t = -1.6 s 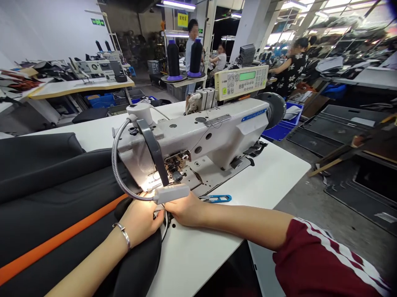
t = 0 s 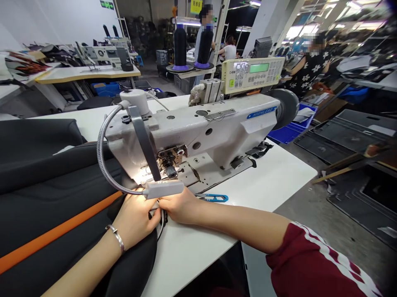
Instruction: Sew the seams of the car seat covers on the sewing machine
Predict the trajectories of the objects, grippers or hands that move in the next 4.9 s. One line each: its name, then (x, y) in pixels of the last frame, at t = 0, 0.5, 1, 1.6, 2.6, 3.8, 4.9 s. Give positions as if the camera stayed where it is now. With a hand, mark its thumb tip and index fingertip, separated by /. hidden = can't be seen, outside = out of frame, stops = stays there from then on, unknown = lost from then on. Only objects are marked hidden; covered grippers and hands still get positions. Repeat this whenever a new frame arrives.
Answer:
black car seat cover with orange stripe: (65, 204) (69, 197) (46, 209) (52, 216) (41, 219) (53, 203) (60, 208)
left hand: (157, 206)/(157, 206) (157, 197)/(153, 200) (159, 233)/(156, 232) (161, 215)/(159, 224) (160, 212)/(161, 215) (157, 200)/(158, 206) (156, 203)/(162, 202)
right hand: (161, 200)/(166, 209) (167, 196)/(164, 200) (169, 197)/(167, 202) (165, 203)/(165, 206) (161, 206)/(164, 207) (167, 202)/(172, 207) (162, 204)/(165, 208)

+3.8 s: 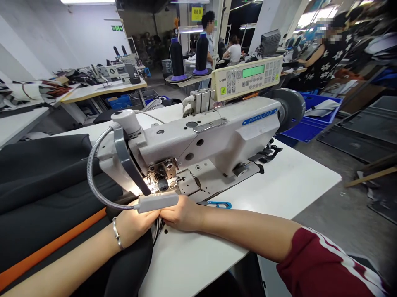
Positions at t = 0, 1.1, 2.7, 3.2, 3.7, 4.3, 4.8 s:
black car seat cover with orange stripe: (59, 216) (66, 220) (67, 209) (66, 207) (65, 207) (57, 214) (54, 218)
left hand: (154, 212)/(156, 217) (153, 214)/(160, 213) (143, 204)/(150, 210) (143, 203)/(145, 211) (143, 203)/(148, 209) (143, 198)/(148, 203) (145, 202)/(151, 202)
right hand: (165, 214)/(170, 218) (161, 214)/(164, 219) (167, 206)/(164, 211) (166, 204)/(169, 208) (167, 205)/(166, 208) (166, 201)/(169, 204) (165, 204)/(162, 208)

